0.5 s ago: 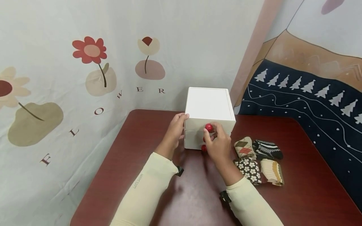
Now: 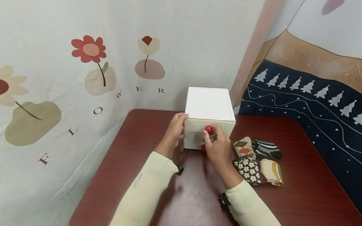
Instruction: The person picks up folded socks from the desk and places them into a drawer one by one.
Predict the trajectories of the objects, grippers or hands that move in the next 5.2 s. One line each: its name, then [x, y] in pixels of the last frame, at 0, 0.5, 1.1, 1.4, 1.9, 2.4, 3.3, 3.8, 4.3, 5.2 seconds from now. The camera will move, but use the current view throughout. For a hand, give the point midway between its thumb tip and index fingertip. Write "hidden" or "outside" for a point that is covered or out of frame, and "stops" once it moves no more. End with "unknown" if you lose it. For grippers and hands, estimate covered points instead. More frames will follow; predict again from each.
white drawer with red knob: [209, 127] [209, 132] [210, 140] [210, 143] [211, 146] stops
dark floral folded socks: [248, 170] [248, 170] [248, 170] [248, 170] [248, 170] [248, 170] [248, 170] [244, 171] [241, 172] [249, 162]
right hand: [203, 129] [203, 136] [202, 148] [203, 152] [204, 155] [214, 156] [243, 157] [239, 165] [236, 168] [242, 155]

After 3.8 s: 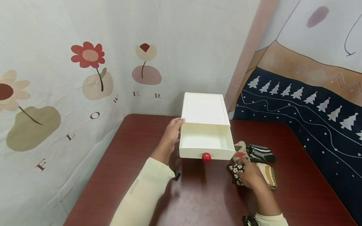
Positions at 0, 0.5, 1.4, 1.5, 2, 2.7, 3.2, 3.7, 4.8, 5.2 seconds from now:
dark floral folded socks: [239, 173] [236, 173] [244, 162] [245, 159] [249, 145] [243, 129] [214, 126] [196, 132] [190, 139] [189, 139]
right hand: [234, 168] [231, 171] [237, 158] [239, 155] [245, 143] [238, 127] [209, 126] [191, 132] [187, 136] [185, 136]

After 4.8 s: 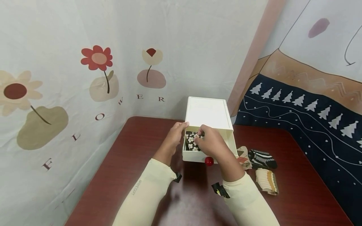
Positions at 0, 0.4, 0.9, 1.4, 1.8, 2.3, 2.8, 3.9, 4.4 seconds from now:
right hand: [191, 138] [189, 139] [191, 138] [207, 136] [229, 138] [245, 153] [258, 170] [251, 176] [251, 174]

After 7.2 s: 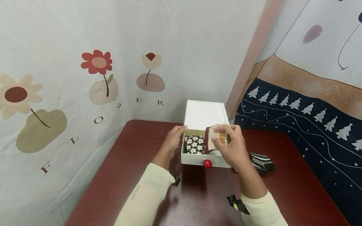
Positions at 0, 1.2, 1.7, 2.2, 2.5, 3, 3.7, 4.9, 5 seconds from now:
white drawer with red knob: [208, 157] [208, 157] [208, 157] [208, 157] [208, 157] [208, 157] [208, 155] [207, 135] [207, 135]
right hand: [210, 135] [211, 144] [209, 145] [206, 144] [204, 157] [202, 165] [203, 163] [200, 141] [200, 140]

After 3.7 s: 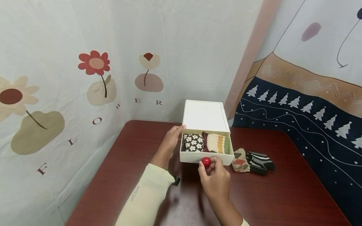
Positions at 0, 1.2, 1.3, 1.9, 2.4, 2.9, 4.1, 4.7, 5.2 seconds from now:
white drawer with red knob: [206, 155] [206, 135] stops
white drawer with red knob: hidden [201, 147] [201, 147] [201, 147] [201, 147] [204, 148] [204, 157] [204, 163] [204, 165]
right hand: [201, 163] [199, 141] [199, 140] [199, 141] [197, 151] [197, 151] [197, 165] [197, 173] [197, 175]

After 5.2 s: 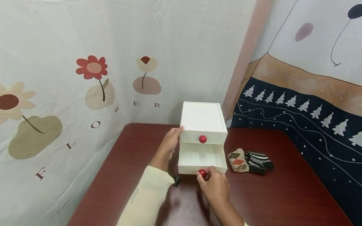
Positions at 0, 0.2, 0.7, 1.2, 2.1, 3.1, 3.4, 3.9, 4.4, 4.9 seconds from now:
right hand: [196, 175] [196, 176] [206, 172] [231, 159] [230, 160] [228, 158] [226, 157] [223, 159] [223, 159] [226, 156]

